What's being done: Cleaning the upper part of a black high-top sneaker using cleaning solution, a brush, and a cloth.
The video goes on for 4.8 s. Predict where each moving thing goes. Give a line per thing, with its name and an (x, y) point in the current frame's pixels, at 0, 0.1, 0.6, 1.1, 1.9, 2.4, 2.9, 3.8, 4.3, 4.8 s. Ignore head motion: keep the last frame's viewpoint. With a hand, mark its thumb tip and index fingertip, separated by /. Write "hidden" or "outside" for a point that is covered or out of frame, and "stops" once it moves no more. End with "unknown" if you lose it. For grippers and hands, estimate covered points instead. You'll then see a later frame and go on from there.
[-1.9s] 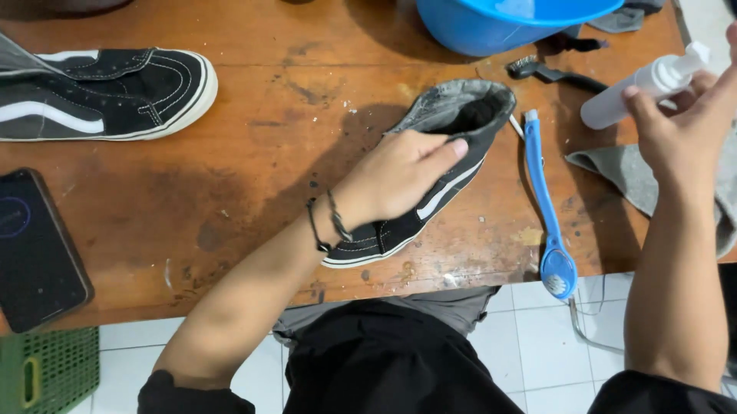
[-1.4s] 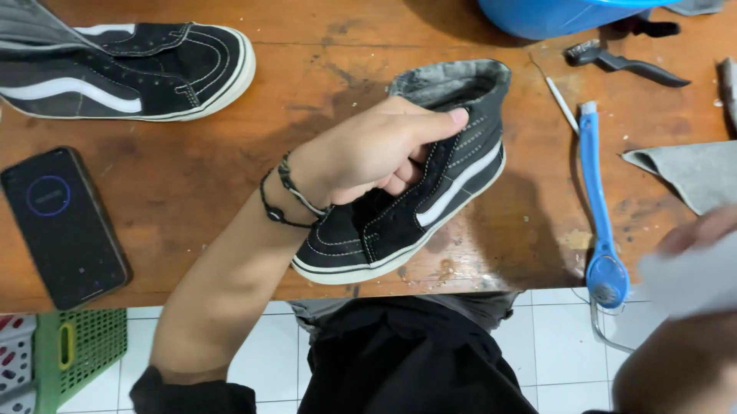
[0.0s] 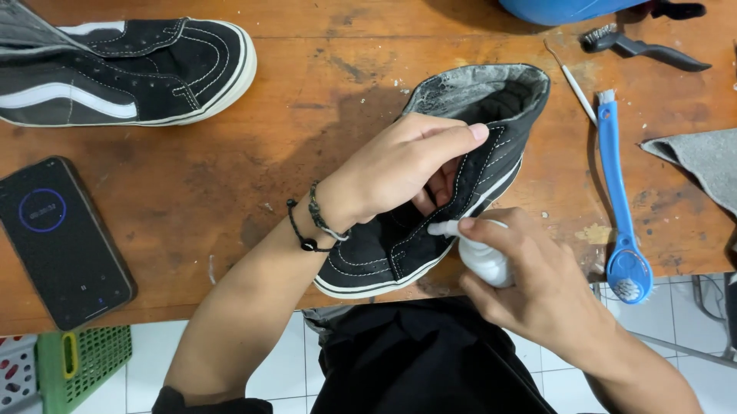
black high-top sneaker: (440, 195) (439, 195) (440, 195) (438, 193) (440, 181) (420, 171) (405, 153) (393, 150) (414, 166) (414, 153)
white foam pump bottle: (484, 253) (488, 248) (623, 187) outside (700, 78) stops
long blue cleaning brush: (618, 198) (618, 198) (618, 198) (618, 198) (618, 198) (643, 91) outside (630, 111) (692, 82) (651, 180)
left hand: (484, 129)/(459, 174) (485, 131)/(461, 174) (485, 136)/(461, 169) (479, 127)/(470, 161) (469, 116)/(463, 153) (446, 88)/(450, 147) (421, 60)/(429, 121) (414, 166)/(436, 99) (436, 187)/(469, 108) (435, 179)/(456, 96)
right hand: (467, 274)/(465, 225) (470, 270)/(472, 219) (541, 213)/(625, 146) outside unknown

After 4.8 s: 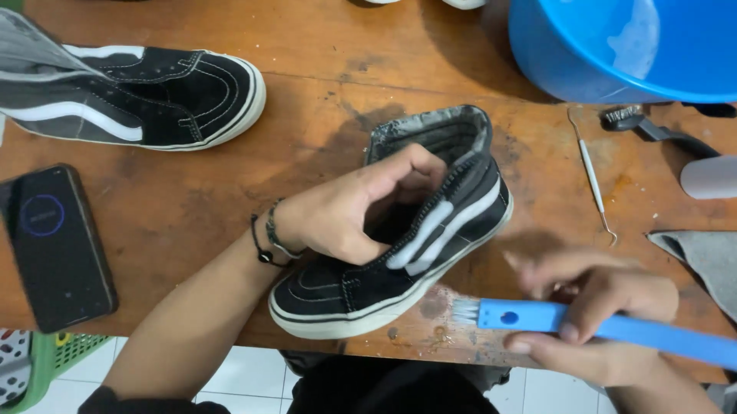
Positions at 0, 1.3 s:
black high-top sneaker: (401, 232) (438, 247)
left hand: (418, 262)/(452, 184) (434, 265)/(463, 199)
right hand: (533, 353)/(571, 347) outside

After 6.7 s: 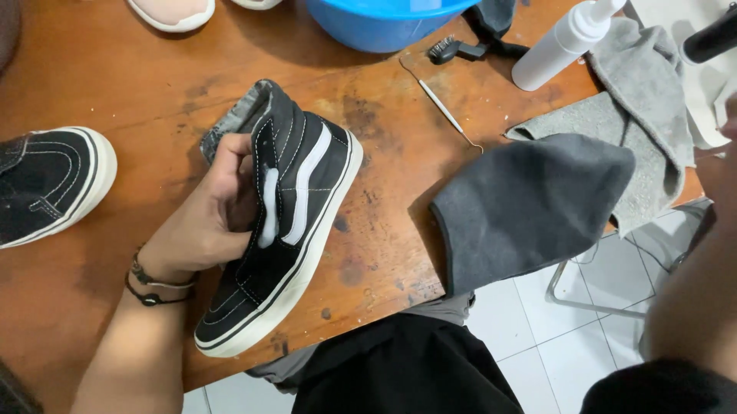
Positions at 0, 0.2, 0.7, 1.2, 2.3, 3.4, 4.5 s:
black high-top sneaker: (279, 219) (282, 217) (261, 221) (262, 229) (265, 229) stops
long blue cleaning brush: hidden (697, 35) (469, 175) (449, 235) (415, 278) (419, 291) (472, 233)
left hand: (282, 234)/(279, 150) (283, 231)/(279, 154) (281, 232)/(269, 163) (301, 241)/(297, 171) (299, 239)/(298, 193) (304, 244)/(304, 201) (313, 248)/(306, 165)

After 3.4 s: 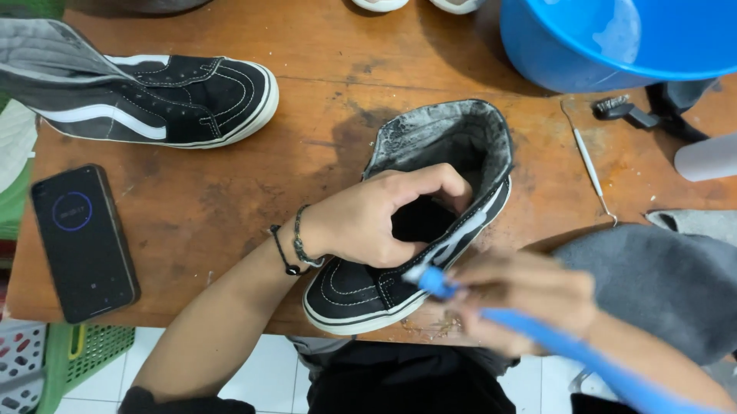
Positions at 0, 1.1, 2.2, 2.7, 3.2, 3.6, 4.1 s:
long blue cleaning brush: (564, 345) (646, 311) (586, 318) (571, 324) (547, 313) (656, 257) outside
left hand: (439, 248)/(462, 209) (449, 255)/(483, 175) (443, 249)/(483, 163) (434, 245)/(474, 162) (441, 251)/(479, 162) (443, 253)/(483, 157) (444, 251)/(485, 163)
right hand: (452, 309)/(461, 306) (530, 233)/(542, 241) (506, 233)/(516, 241) (489, 244)/(508, 262) (495, 223)/(503, 231) (505, 230)/(518, 224) outside

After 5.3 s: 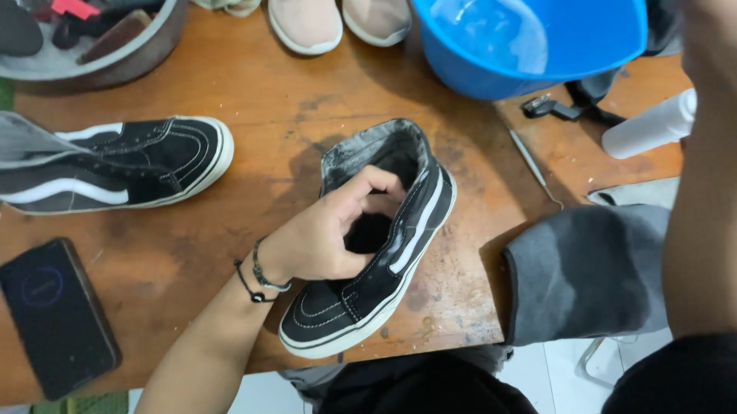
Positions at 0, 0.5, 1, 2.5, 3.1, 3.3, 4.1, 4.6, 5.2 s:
long blue cleaning brush: hidden (579, 246) (578, 296) (576, 314) (588, 294) (599, 286) (560, 311) (577, 294) (586, 293)
left hand: (397, 261)/(410, 194) (395, 256)/(409, 178) (402, 261)/(425, 190) (393, 260)/(432, 182) stops

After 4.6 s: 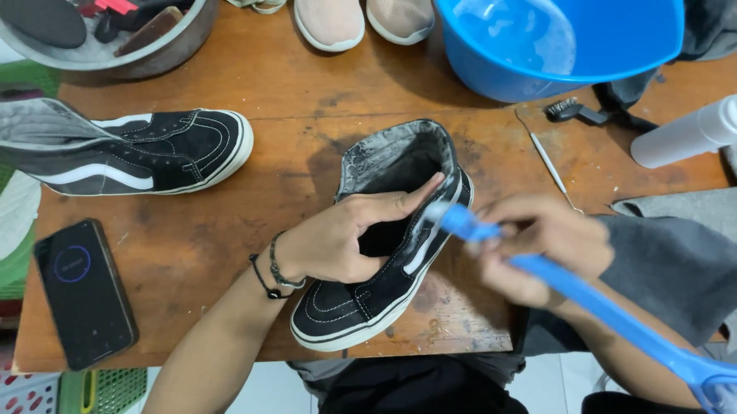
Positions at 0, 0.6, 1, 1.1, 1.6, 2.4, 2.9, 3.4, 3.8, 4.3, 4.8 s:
long blue cleaning brush: (587, 299) (597, 298) (599, 291) (576, 304) (579, 299) (601, 303) (596, 302) (597, 307) (626, 265) (567, 292) (557, 302)
right hand: (468, 251)/(490, 255) (479, 238)/(500, 245) (478, 249)/(495, 255) (477, 235)/(496, 241) (478, 241)/(484, 241) (479, 246)/(480, 224) (476, 248)/(479, 231) (476, 253)/(472, 238) (500, 235)/(498, 212) (483, 230)/(479, 227) (464, 252)/(458, 252)

